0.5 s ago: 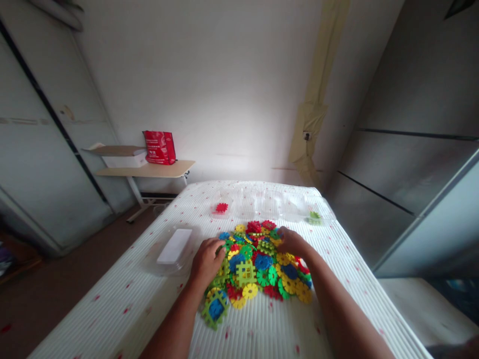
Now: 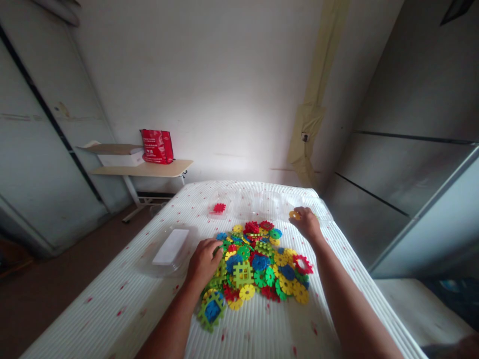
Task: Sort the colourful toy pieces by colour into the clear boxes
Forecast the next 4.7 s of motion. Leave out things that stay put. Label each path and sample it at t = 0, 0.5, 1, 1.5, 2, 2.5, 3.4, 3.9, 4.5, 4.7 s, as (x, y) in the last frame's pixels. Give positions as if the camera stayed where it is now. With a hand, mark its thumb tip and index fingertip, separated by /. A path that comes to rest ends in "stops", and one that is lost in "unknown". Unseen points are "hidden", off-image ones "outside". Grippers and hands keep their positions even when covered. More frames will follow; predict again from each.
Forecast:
blue gear pieces: (234, 263) (234, 263) (234, 263) (233, 263) (233, 263) (236, 211) (246, 208) stops
left hand: (219, 249)/(223, 245) (219, 249)/(223, 245) (220, 251)/(226, 246) (228, 272)/(240, 255) (225, 268)/(230, 260) (236, 213)/(229, 210) (215, 251)/(219, 250) (219, 255)/(222, 247) stops
right hand: (292, 218)/(294, 212) (291, 221)/(288, 218) (298, 241)/(294, 242) (297, 241)/(293, 242) (297, 241)/(293, 242) (297, 240)/(294, 242) (297, 240)/(294, 242) stops

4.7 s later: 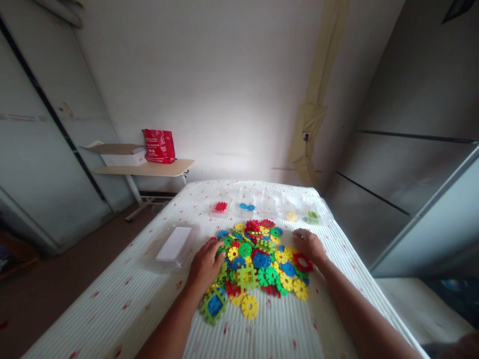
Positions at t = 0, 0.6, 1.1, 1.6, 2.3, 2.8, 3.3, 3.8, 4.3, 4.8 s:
green gear piece: hidden (270, 276) (270, 276) (270, 276) (270, 274) (278, 239) (272, 202) (268, 212) stops
right hand: (296, 237)/(293, 237) (275, 237)/(277, 233) (284, 243)/(280, 240) (282, 275)/(275, 276) (279, 280)/(271, 277) (281, 244)/(277, 239) (273, 200)/(274, 199) (288, 215)/(286, 217) (307, 245)/(304, 246) (303, 266)/(303, 258)

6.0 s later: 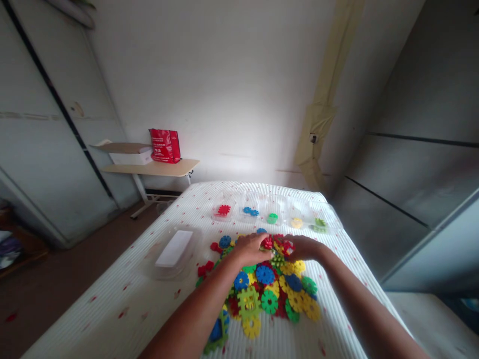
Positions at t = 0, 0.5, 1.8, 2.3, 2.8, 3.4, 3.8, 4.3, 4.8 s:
red square frame piece: (287, 246) (304, 252) (328, 289) (328, 289) (328, 289) (328, 289) (324, 269) (306, 279) (299, 269)
red square window piece: (267, 243) (270, 276) (254, 262) (226, 232) (223, 212) stops
left hand: (273, 256)/(271, 237) (276, 287)/(286, 270) (249, 264)/(247, 255) (219, 227)/(218, 226) (219, 203)/(216, 200) (226, 270)/(226, 259) (228, 271)/(227, 257) stops
right hand: (293, 264)/(281, 243) (307, 259)/(303, 247) (263, 274)/(257, 238) (253, 268)/(256, 239) (256, 269)/(248, 252) (327, 266)/(329, 267) (324, 276)/(321, 268) (306, 294)/(303, 280) (298, 279)/(291, 263)

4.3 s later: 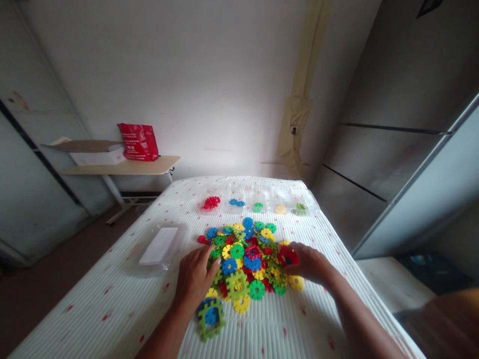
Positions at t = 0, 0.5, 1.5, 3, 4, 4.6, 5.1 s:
red square frame piece: (288, 255) (281, 247) (218, 257) (211, 203) stops
left hand: (217, 258)/(216, 247) (214, 257)/(215, 245) (209, 253)/(209, 251) (215, 253)/(217, 243) stops
right hand: (288, 269)/(286, 257) (281, 256)/(275, 244) (240, 266)/(230, 248) (282, 245)/(276, 246) (271, 249)/(267, 239) (271, 250)/(262, 237) (277, 238)/(272, 231)

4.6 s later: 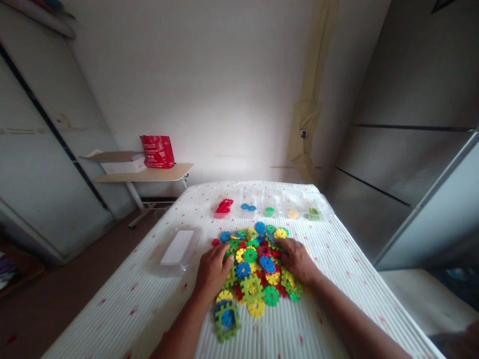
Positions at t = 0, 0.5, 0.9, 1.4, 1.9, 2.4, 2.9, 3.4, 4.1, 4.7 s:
light green square piece: (278, 245) (285, 243) (312, 244) (316, 242) (317, 244) (303, 245) (316, 244) stops
right hand: (284, 254)/(275, 242) (290, 243)/(285, 235) (316, 239)/(313, 233) (314, 244)/(316, 235) (319, 252)/(316, 236) (309, 249)/(305, 234) (318, 250)/(318, 240) (286, 252)/(280, 247) (282, 254)/(280, 245) (290, 244)/(289, 248)

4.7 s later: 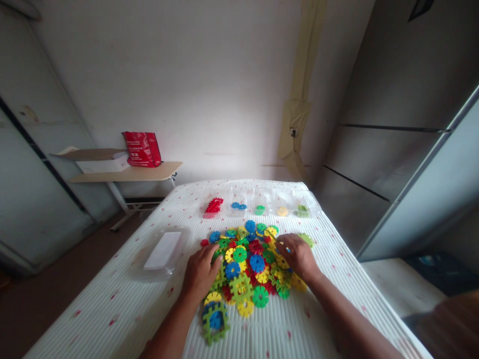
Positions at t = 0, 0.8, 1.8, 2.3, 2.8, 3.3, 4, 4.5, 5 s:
light green square piece: (306, 239) (305, 241) (310, 207) (300, 209) stops
light green square piece: hidden hidden hidden (281, 277) (281, 277) (279, 276) (303, 205) stops
right hand: (279, 242)/(278, 246) (305, 247)/(311, 238) (308, 212)/(316, 206) (299, 199)/(310, 198) (294, 233)/(292, 235) (282, 291)/(272, 270) (301, 202)/(308, 201) (266, 221)/(256, 219) (252, 239)/(242, 236)

